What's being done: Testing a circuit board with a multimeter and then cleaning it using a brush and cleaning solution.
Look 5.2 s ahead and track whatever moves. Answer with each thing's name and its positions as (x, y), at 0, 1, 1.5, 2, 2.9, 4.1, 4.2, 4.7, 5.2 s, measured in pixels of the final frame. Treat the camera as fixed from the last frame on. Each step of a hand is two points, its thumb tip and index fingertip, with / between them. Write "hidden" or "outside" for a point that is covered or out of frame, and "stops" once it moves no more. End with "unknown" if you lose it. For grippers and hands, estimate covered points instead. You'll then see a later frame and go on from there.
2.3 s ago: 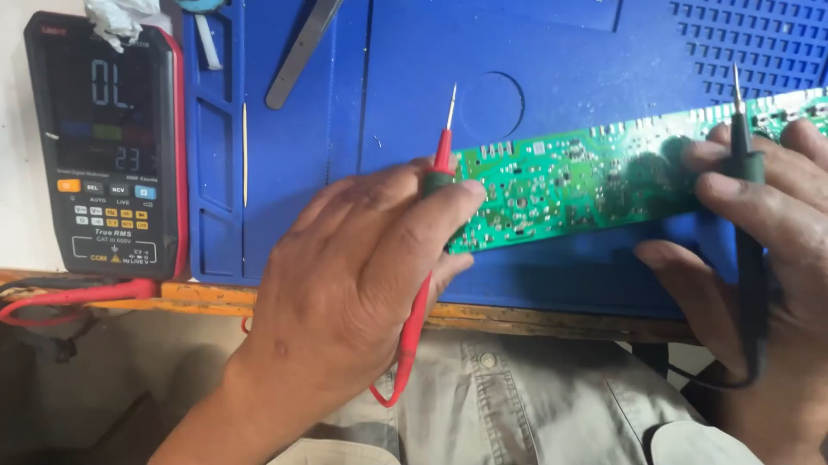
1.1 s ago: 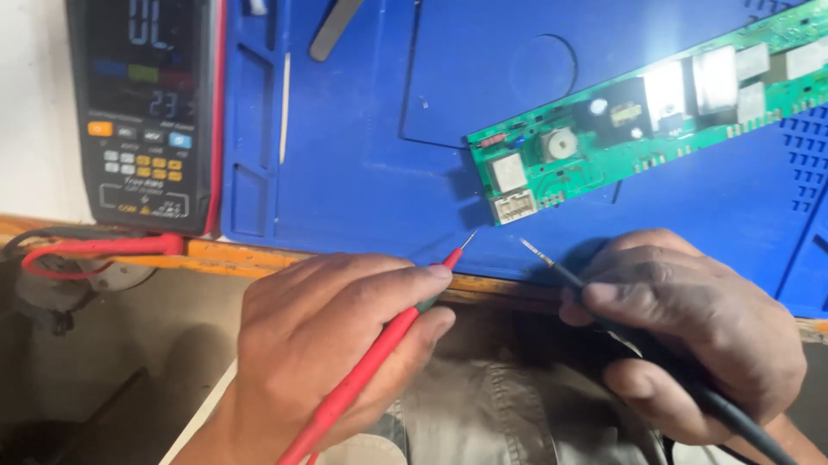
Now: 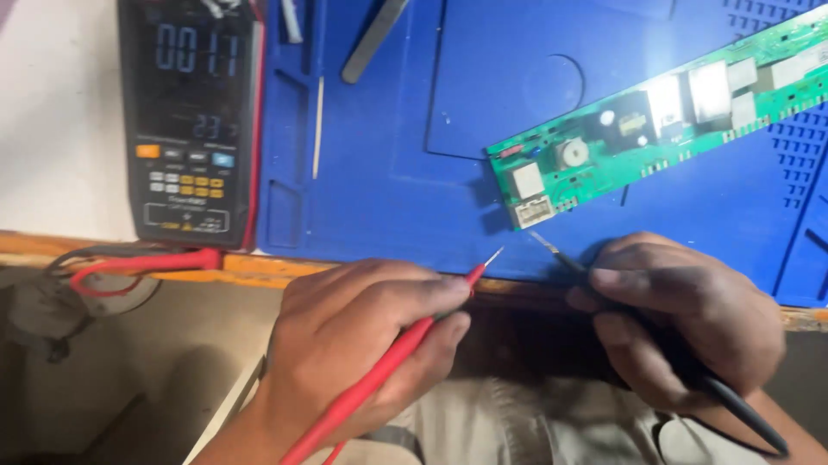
red multimeter probe: (395, 359) (477, 333) (470, 344) (472, 341) (481, 340) (470, 342) stops
black multimeter probe: (666, 342) (671, 331) (674, 332) (671, 330) (673, 329) (668, 331) (669, 327) (668, 324) (663, 321)
left hand: (465, 315)/(458, 294) (524, 276)/(518, 265) (514, 288)/(508, 276) (511, 279)/(507, 270) (518, 276)/(518, 269) (508, 289)/(501, 280) (503, 285)/(501, 279) (501, 278)/(501, 277) (502, 279)/(502, 271)
right hand: (610, 305)/(602, 275) (616, 277)/(613, 259) (614, 275)/(612, 260) (617, 288)/(614, 262) (619, 280)/(614, 261) (612, 289)/(610, 265) (621, 297)/(615, 257) (614, 283)/(614, 263) (614, 284)/(613, 262)

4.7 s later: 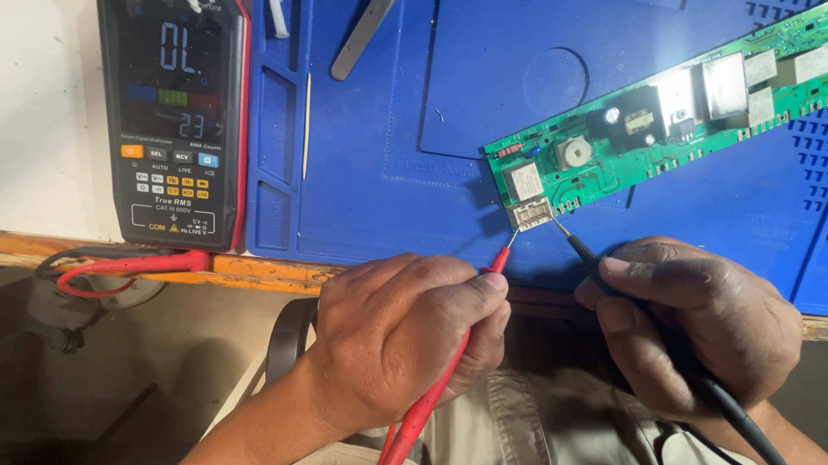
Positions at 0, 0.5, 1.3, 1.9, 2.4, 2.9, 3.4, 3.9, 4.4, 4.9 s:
long green circuit board: (719, 99) (719, 99) (719, 99) (716, 103) (713, 110) (709, 135) (728, 173) (723, 175) stops
red multimeter probe: (459, 351) (458, 349) (489, 261) (496, 191) (523, 231) (529, 261) (517, 259) (418, 364) (431, 358) (435, 362)
black multimeter probe: (670, 336) (664, 334) (662, 314) (820, 199) (783, 173) (762, 184) (723, 249) (770, 298) (693, 333) (692, 334)
left hand: (493, 286)/(491, 285) (493, 286)/(492, 279) (486, 284)/(477, 280) (547, 243)/(522, 159) (524, 214)/(556, 205) (560, 256)/(558, 268) (514, 248)/(545, 266) (482, 316)/(474, 261) (507, 334)/(494, 279) (508, 341)/(496, 280)
right hand: (614, 291)/(615, 270) (613, 292)/(613, 269) (619, 304)/(615, 267) (703, 191)/(769, 77) (676, 204)/(762, 86) (677, 191)/(748, 103) (660, 231)/(706, 222) (768, 304)/(715, 226) (620, 318)/(631, 285) (622, 323)/(630, 290)

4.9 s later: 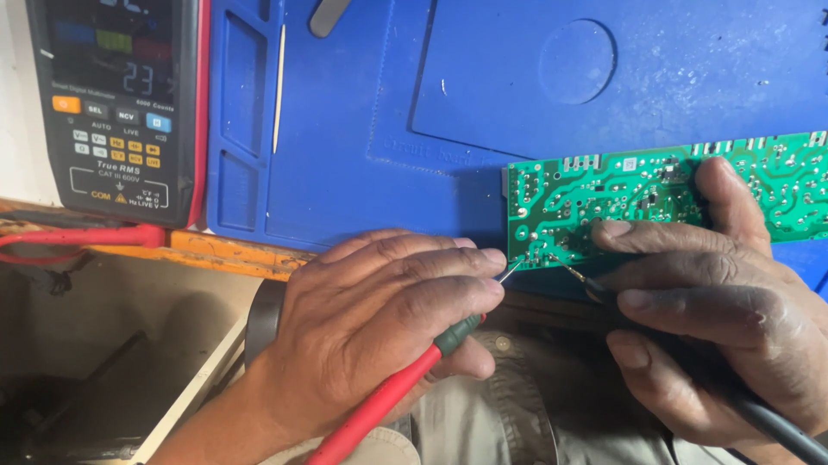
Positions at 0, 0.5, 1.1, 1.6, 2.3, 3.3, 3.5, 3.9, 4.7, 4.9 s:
red multimeter probe: (411, 375) (418, 371) (414, 368) (415, 368) (419, 363) (421, 356) (427, 359) (422, 361) (395, 396) (369, 377)
black multimeter probe: (699, 362) (695, 364) (698, 357) (694, 351) (696, 351) (653, 270) (666, 283) (667, 292) (699, 353) (775, 398)
left hand: (496, 360)/(490, 287) (505, 348)/(494, 284) (500, 342)/(493, 278) (500, 331)/(492, 272) (508, 321)/(495, 269) (510, 319)/(491, 268) (512, 317)/(497, 269) (508, 321)/(495, 277) (502, 338)/(501, 281) (468, 343)/(480, 273)
right hand: (622, 339)/(636, 305) (617, 332)/(639, 303) (622, 329)/(651, 299) (620, 325)/(648, 293) (620, 311)/(640, 297) (623, 275)/(639, 240) (628, 277)/(637, 249) (626, 283)/(636, 262) (613, 300)/(632, 287) (685, 352)/(708, 324)

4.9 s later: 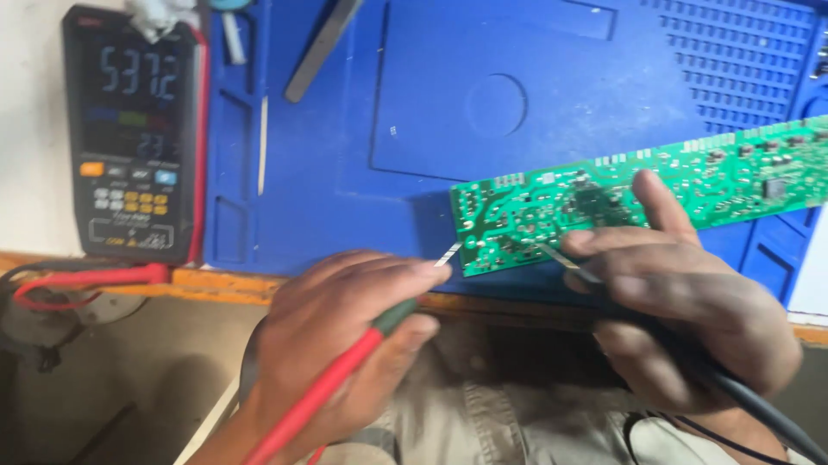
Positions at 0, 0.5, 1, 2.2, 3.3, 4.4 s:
long green circuit board: (653, 194) (657, 203) (708, 206) (608, 216) (570, 236) (570, 236)
red multimeter probe: (349, 362) (419, 273) (344, 290) (292, 305) (491, 414) (502, 357)
black multimeter probe: (679, 349) outside outside outside hidden (703, 374)
left hand: (426, 324)/(435, 272) (467, 280)/(462, 217) (445, 223)/(404, 201) (374, 207)/(351, 200) (542, 368)/(541, 324) (572, 283)/(559, 279)
right hand: (614, 325)/(619, 295) outside outside outside unknown

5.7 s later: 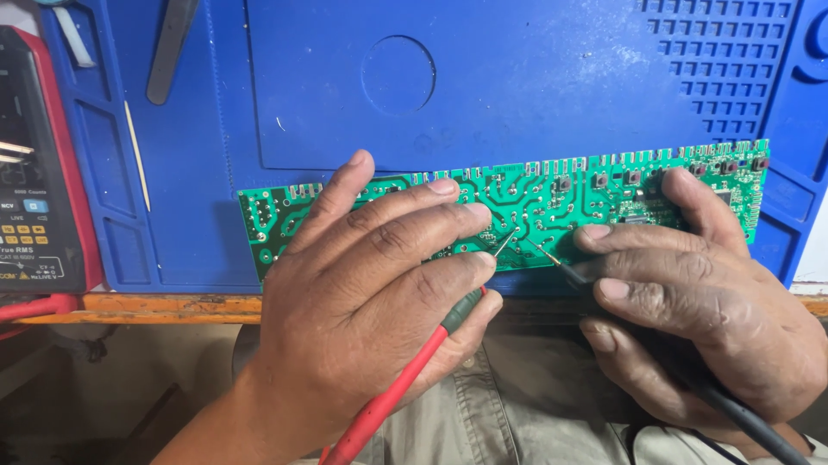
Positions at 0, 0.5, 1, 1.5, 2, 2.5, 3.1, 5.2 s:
red multimeter probe: (417, 362) (420, 357) (421, 353) (416, 357) (413, 360) (414, 364) (419, 356) (447, 331)
left hand: (499, 279)/(477, 275) (497, 273)/(476, 268) (498, 274)/(478, 265) (495, 283)/(475, 273) (488, 286)/(470, 279) (490, 286)/(470, 285) (498, 281)/(479, 270) (495, 304)/(485, 274)
right hand: (606, 326)/(606, 291) (597, 320)/(602, 288) (594, 315)/(597, 289) (598, 317)/(600, 288) (593, 312)/(602, 288) (604, 328)/(606, 299) (600, 322)/(607, 292) unknown

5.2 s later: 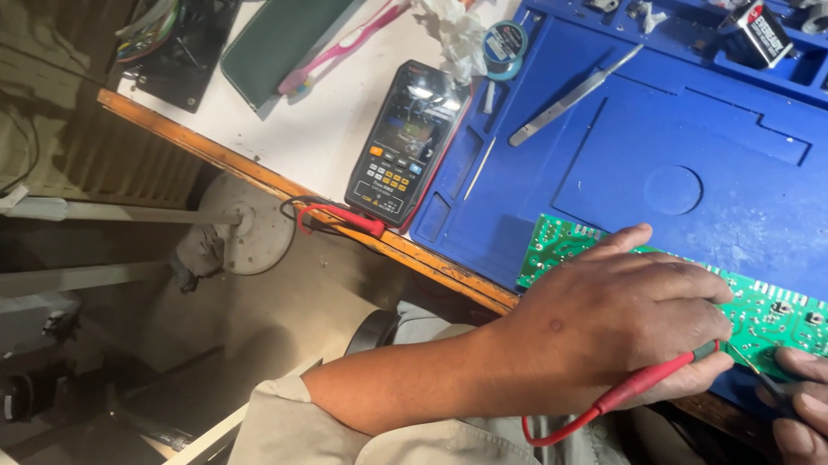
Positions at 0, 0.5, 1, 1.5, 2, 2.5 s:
red multimeter probe: (657, 372) (619, 373) (626, 378) (628, 386) (648, 403) (684, 417)
left hand: (722, 364)/(711, 342) (709, 360)/(709, 341) (709, 360)/(705, 346) (706, 369)/(706, 349) (728, 380)/(725, 364) (764, 387)/(760, 369)

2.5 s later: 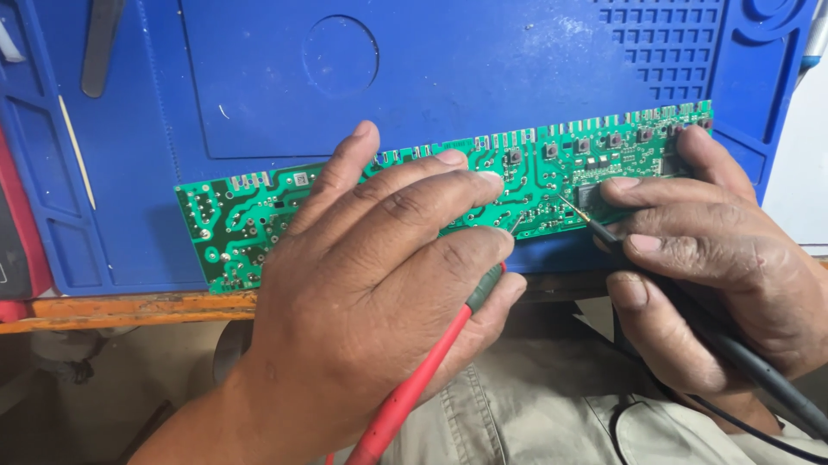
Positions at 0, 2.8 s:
red multimeter probe: (440, 351) (328, 460)
left hand: (516, 260)/(495, 251) outside/(386, 260)
right hand: (631, 276)/(648, 253) (413, 327)/(332, 200)

